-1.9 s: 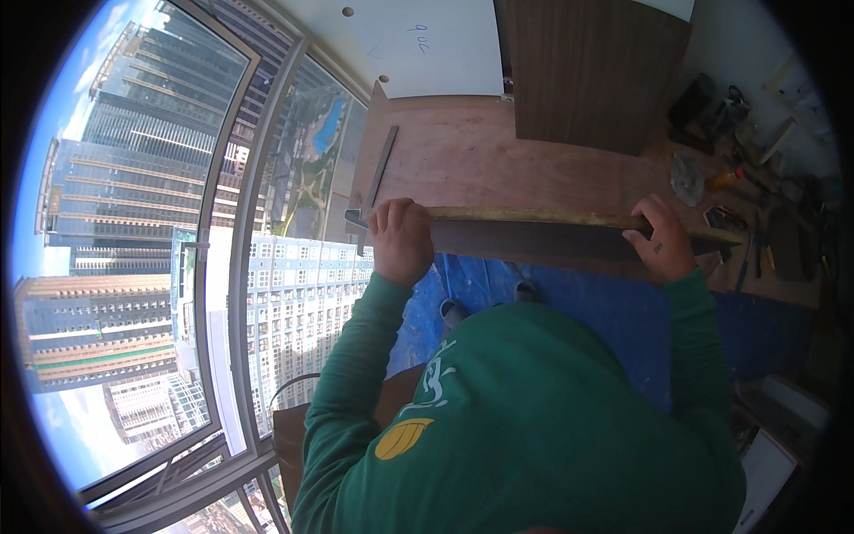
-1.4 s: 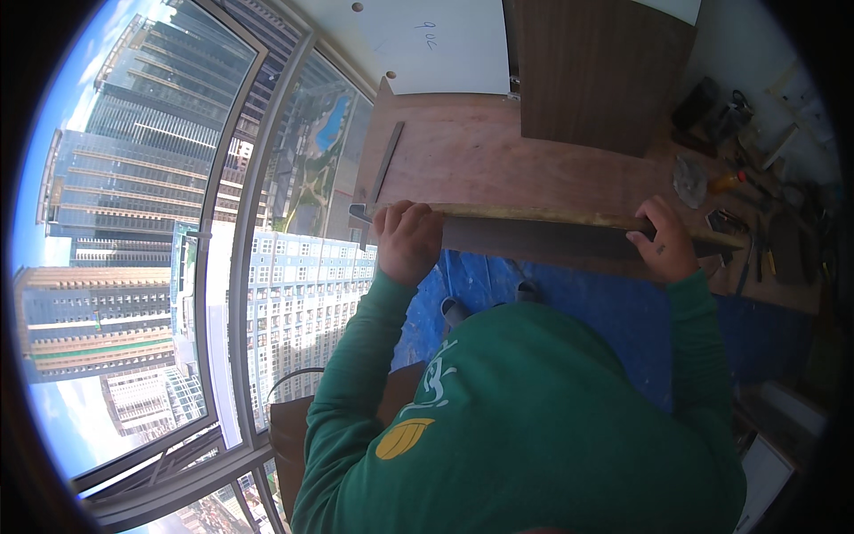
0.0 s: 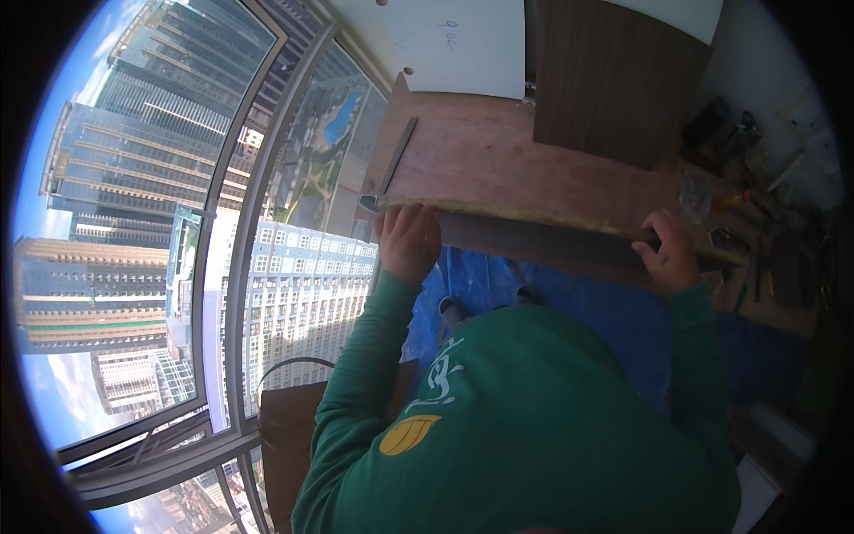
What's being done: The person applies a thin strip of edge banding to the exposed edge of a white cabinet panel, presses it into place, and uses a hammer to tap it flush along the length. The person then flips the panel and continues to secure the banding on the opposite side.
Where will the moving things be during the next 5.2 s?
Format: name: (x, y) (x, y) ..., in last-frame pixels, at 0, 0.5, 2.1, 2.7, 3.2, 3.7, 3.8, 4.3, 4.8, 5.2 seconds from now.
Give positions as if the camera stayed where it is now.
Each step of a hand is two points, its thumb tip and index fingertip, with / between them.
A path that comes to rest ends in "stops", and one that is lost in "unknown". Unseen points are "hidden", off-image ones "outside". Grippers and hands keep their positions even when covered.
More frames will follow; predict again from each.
brown and white cabinet panel with metal end trim: (550, 238) (551, 240) (523, 223) (529, 217) (529, 220) (513, 224) (506, 223) (513, 232) (523, 243) (521, 244)
long brown edge banding strip: (288, 360) (288, 360) (288, 360) (284, 362) (289, 358) (287, 309) (284, 289) (272, 99) (514, 124) (524, 130)
left hand: (432, 217)/(431, 212) (464, 239)/(466, 236) (399, 317)/(404, 318) (288, 412)/(278, 426) (287, 415)/(287, 420) (274, 371)/(268, 369) (261, 357)/(254, 353) (242, 229)/(190, 226) (493, 163)/(473, 145) (503, 175)/(483, 150)
right hand: (639, 245)/(651, 229) (637, 247)/(650, 230) (574, 209)/(573, 184) (578, 197)/(582, 179) (580, 201)/(586, 182) (555, 216)/(566, 199) (553, 218)/(561, 200) (532, 220)/(536, 193) (532, 219)/(535, 196) (568, 89)/(534, 103)

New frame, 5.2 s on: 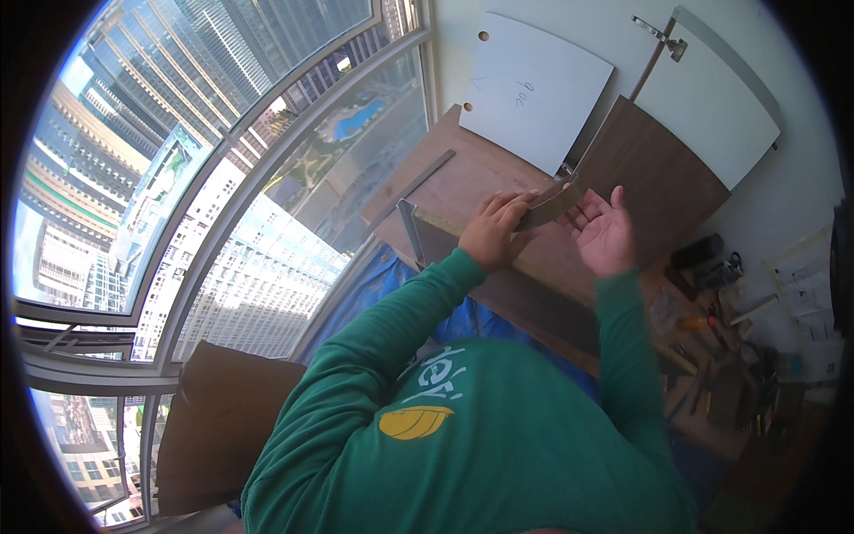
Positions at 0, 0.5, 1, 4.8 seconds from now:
brown and white cabinet panel with metal end trim: (526, 296) (524, 296) (558, 307) (549, 302)
long brown edge banding strip: (556, 204) (574, 202) (596, 225) hidden
left hand: (533, 234)/(528, 206) (535, 235)/(528, 206) (521, 235)/(526, 209) (524, 290)/(508, 269)
right hand: (615, 188)/(580, 187) (685, 143)/(667, 133) (790, 224)/(783, 209) unknown

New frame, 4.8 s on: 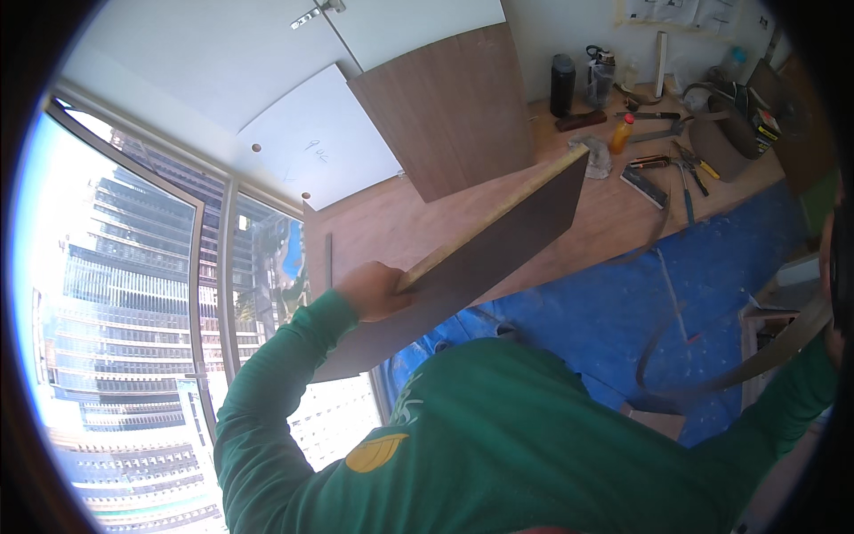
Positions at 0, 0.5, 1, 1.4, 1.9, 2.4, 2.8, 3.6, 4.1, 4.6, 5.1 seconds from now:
brown and white cabinet panel with metal end trim: (447, 283) (350, 295) (332, 315) (338, 307) (358, 301) (381, 281) (418, 265) (453, 240) (452, 230) (457, 252) (451, 260)
long brown edge banding strip: hidden hidden hidden (632, 288) (595, 341) (532, 331) (562, 303) (604, 281) (605, 271) (602, 287) (597, 304)
left hand: (413, 299)/(394, 295) (319, 314)/(293, 327) (296, 282)/(288, 297) (290, 265)/(289, 276) (302, 248)/(304, 256) (330, 232)/(330, 238) (365, 227)/(365, 232) (402, 230)/(379, 213) (407, 222)/(412, 195) (421, 216)/(410, 221) (418, 237)/(415, 237)

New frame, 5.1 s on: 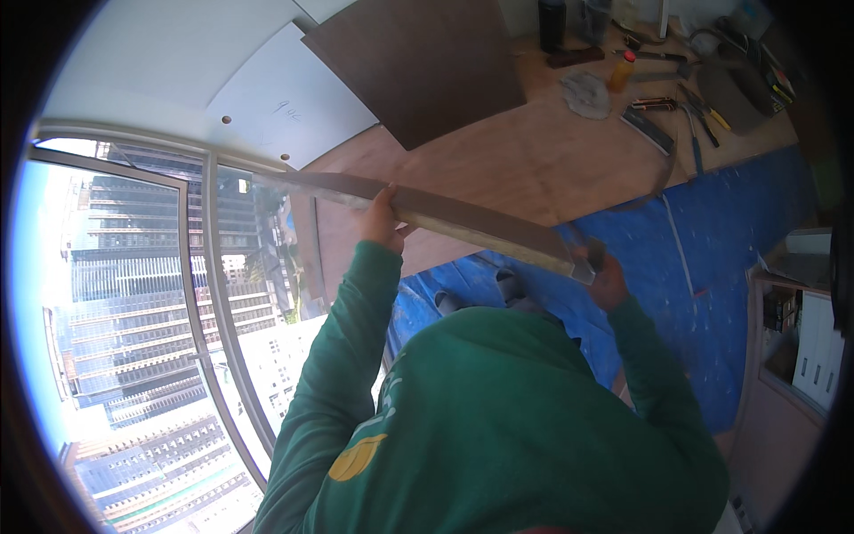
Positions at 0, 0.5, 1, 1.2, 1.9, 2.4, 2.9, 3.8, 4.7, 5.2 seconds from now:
brown and white cabinet panel with metal end trim: (430, 214) (422, 220) (407, 232) (380, 240) (307, 291) (353, 271) (430, 208) (371, 196) (335, 216) (317, 216)
long brown edge banding strip: (595, 259) (592, 269) (574, 292) (547, 306) (498, 363) (589, 361) (685, 272) (408, 179) (338, 217) (317, 221)
left hand: (392, 192)/(390, 192) (393, 207)/(380, 203) (376, 221)/(361, 217) (348, 224)/(337, 218) (278, 279)/(278, 251) (310, 291)/(324, 259) (373, 226)/(410, 197) (371, 221)/(363, 201) (330, 239)/(313, 216) (297, 226)/(299, 226)
right hand: (576, 270)/(572, 256) (579, 274)/(569, 260) (565, 305)/(555, 290) (534, 320)/(524, 298) (519, 290)/(519, 289) (745, 232)/(711, 216) (772, 109)/(711, 110) (400, 202)/(394, 175) (334, 224)/(326, 205) (321, 229)/(310, 210)

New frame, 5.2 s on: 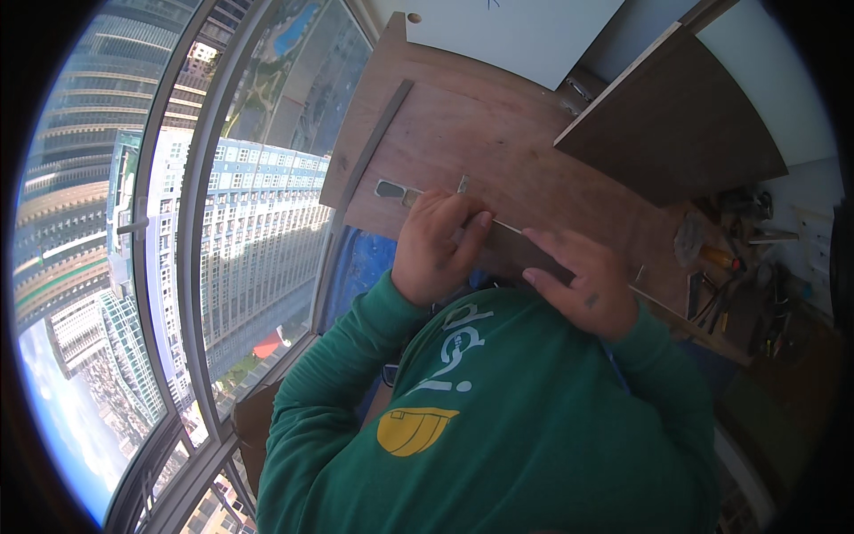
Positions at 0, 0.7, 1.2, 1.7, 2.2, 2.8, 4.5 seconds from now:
brown and white cabinet panel with metal end trim: (540, 251) (539, 248) (556, 272) (544, 263) (530, 255) (522, 246) (516, 241)
long brown edge banding strip: (536, 258) (534, 254) (717, 290) (638, 333) (569, 291) (482, 257) (474, 232)
left hand: (486, 219)/(483, 215) (392, 176)/(399, 160) (390, 190)/(406, 188) (392, 190)/(408, 186) (399, 190)/(416, 181) (402, 227)/(420, 182) (413, 227)/(422, 185)
right hand: (533, 271)/(530, 227) (527, 269)/(523, 226) (719, 290)/(726, 245) (641, 341)/(630, 291) (565, 313)/(573, 260) (493, 285)/(480, 226) (481, 256)/(469, 211)

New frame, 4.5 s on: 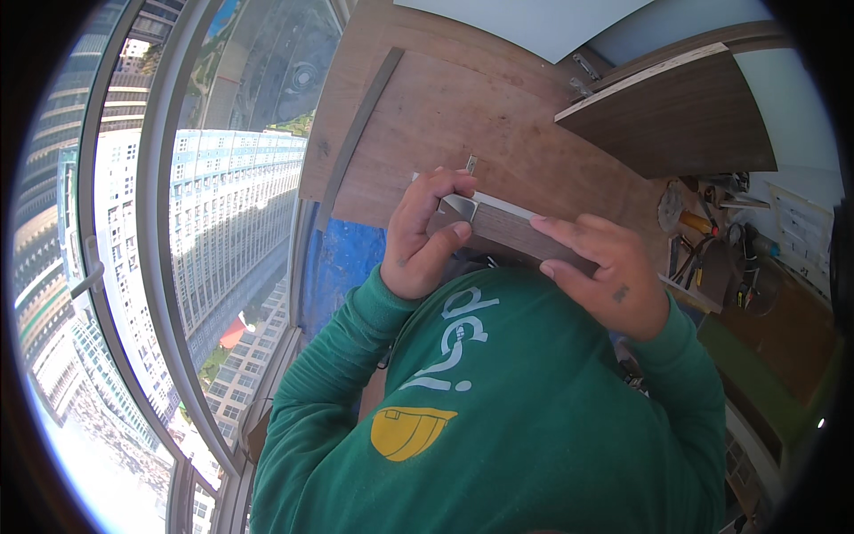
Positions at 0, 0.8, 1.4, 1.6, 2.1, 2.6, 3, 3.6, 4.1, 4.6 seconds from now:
brown and white cabinet panel with metal end trim: (587, 254) (585, 249) (585, 250) (585, 250) (588, 248) (587, 246) (586, 245) (587, 234) (571, 224) (569, 227)
long brown edge banding strip: (540, 242) (538, 236) (535, 235) (532, 234) (534, 236) (533, 238) (532, 238) (533, 240) (559, 267) (582, 282)
left hand: (458, 234)/(466, 183) (458, 238)/(476, 193) (456, 230)/(476, 198) (455, 231)/(476, 198) (458, 237)/(478, 199) (460, 239)/(475, 200) (460, 241)/(476, 201) (469, 250)/(482, 204) (455, 257)/(467, 213) (447, 256)/(459, 213)
right hand: (551, 269)/(538, 221) (551, 261)/(537, 215) (547, 262)/(536, 217) (542, 260)/(533, 219) (542, 262)/(533, 218) (539, 261)/(529, 217) (537, 261)/(529, 216) (539, 267)/(532, 220) (573, 304)/(572, 249) (602, 328)/(609, 288)

